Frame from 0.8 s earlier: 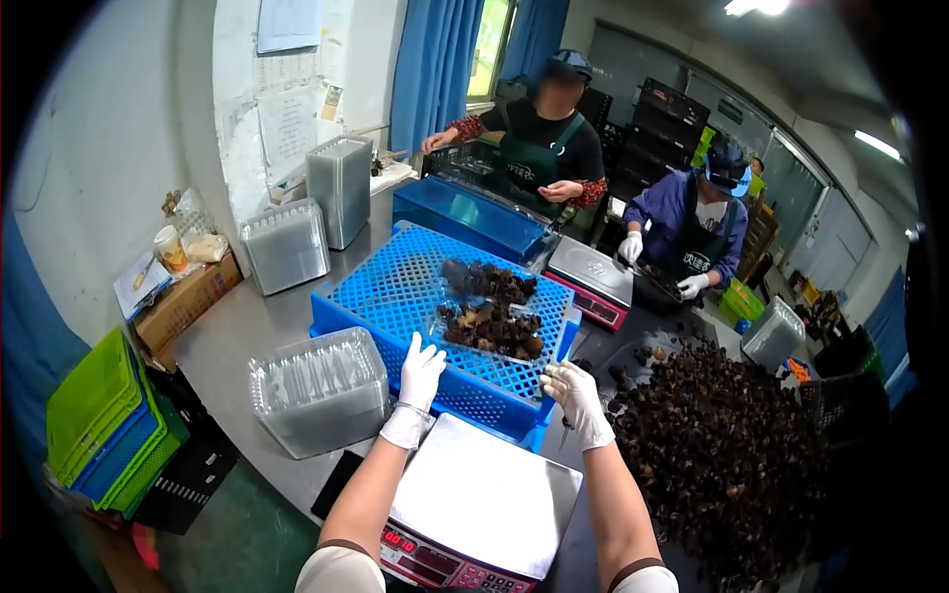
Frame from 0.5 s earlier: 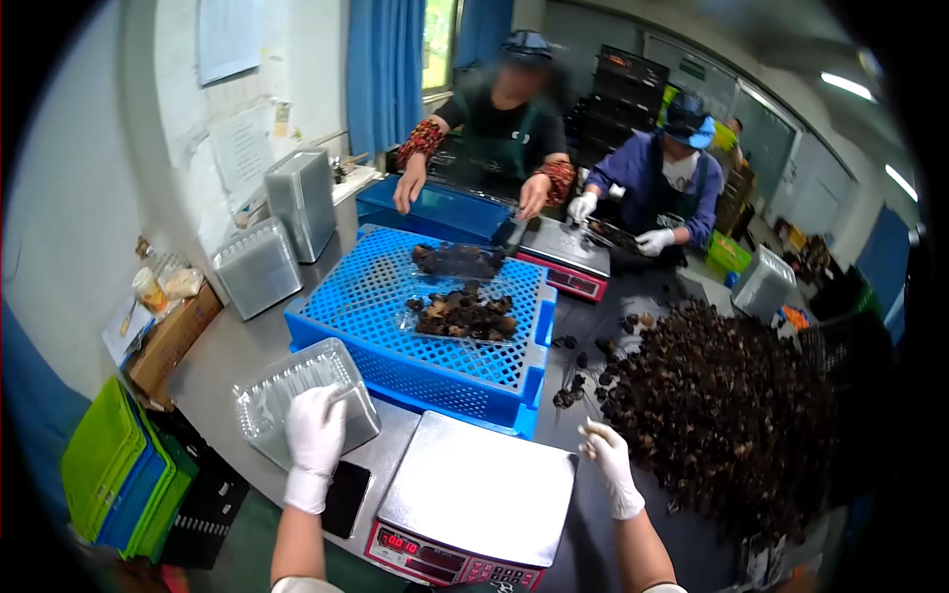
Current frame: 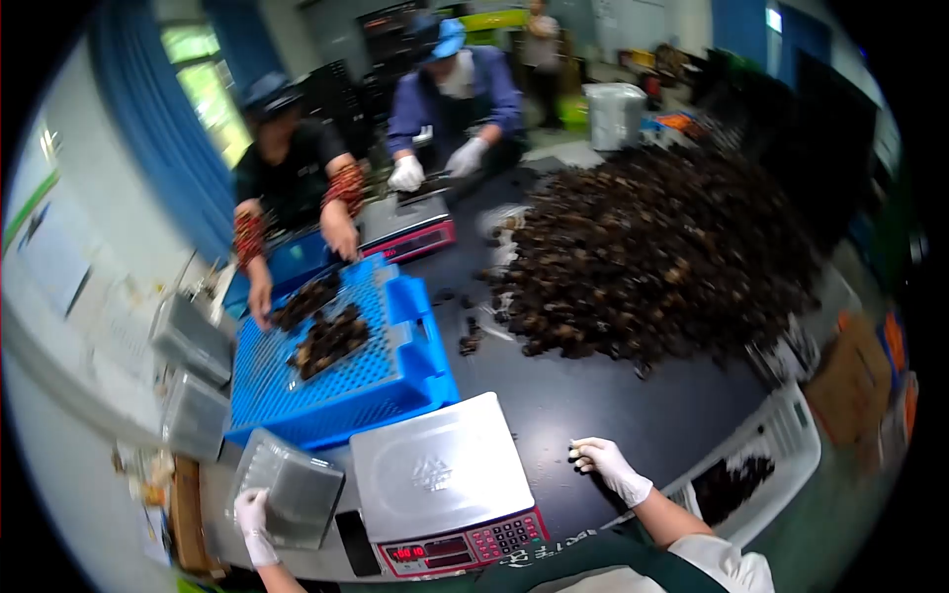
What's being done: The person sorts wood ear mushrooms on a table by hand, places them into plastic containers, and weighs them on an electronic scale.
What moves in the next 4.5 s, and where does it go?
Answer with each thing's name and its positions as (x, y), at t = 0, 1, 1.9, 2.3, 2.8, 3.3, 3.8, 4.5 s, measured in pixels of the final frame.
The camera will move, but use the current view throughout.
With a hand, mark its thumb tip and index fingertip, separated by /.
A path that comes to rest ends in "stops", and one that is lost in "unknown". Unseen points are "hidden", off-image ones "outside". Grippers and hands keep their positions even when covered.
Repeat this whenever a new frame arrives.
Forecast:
clear plastic container: (288, 486) (428, 476) stops
handful of wood ear mushrooms: hidden hidden (623, 396) (601, 437) (607, 447) (613, 448) (616, 438) (616, 438)
left hand: (262, 491)/(261, 492) (570, 450)/(566, 423) (603, 367)/(599, 348) (604, 433)/(610, 408) (610, 424)/(615, 417) (607, 412)/(606, 409) (611, 374)/(619, 353) (598, 505)/(567, 467)
right hand: (580, 448)/(570, 445) (752, 437)/(778, 422) (643, 377)/(646, 351) (653, 428)/(642, 405) (642, 456)/(632, 434) (635, 404)/(634, 395) (654, 357)/(653, 348) (676, 425)/(673, 396)

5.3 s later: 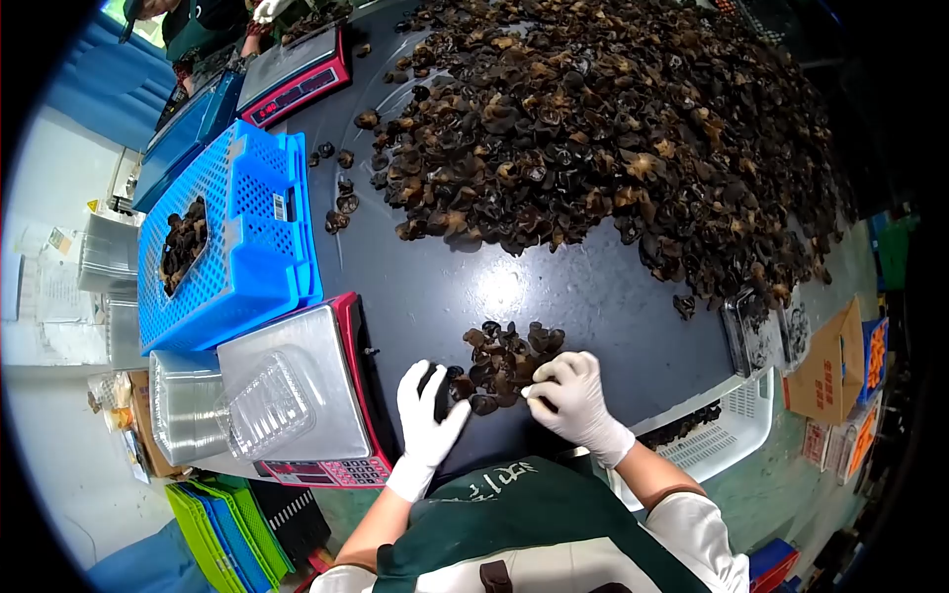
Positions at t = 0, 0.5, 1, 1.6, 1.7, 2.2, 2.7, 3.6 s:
handful of wood ear mushrooms: (504, 366) (509, 364) (519, 369) (529, 381) (529, 381) (519, 382) (538, 377) (530, 375)
left hand: (470, 408)/(443, 371) (476, 348)/(475, 339) (479, 351)/(485, 338) (587, 512)/(622, 463) (567, 483)/(584, 427) (498, 420)/(447, 345) unknown
right hand: (531, 396)/(534, 396) (525, 408)/(523, 396) (561, 412)/(566, 399) (744, 423)/(765, 402) (741, 426)/(766, 401) (535, 414)/(550, 333) (581, 396)/(581, 390) (542, 407)/(555, 333)

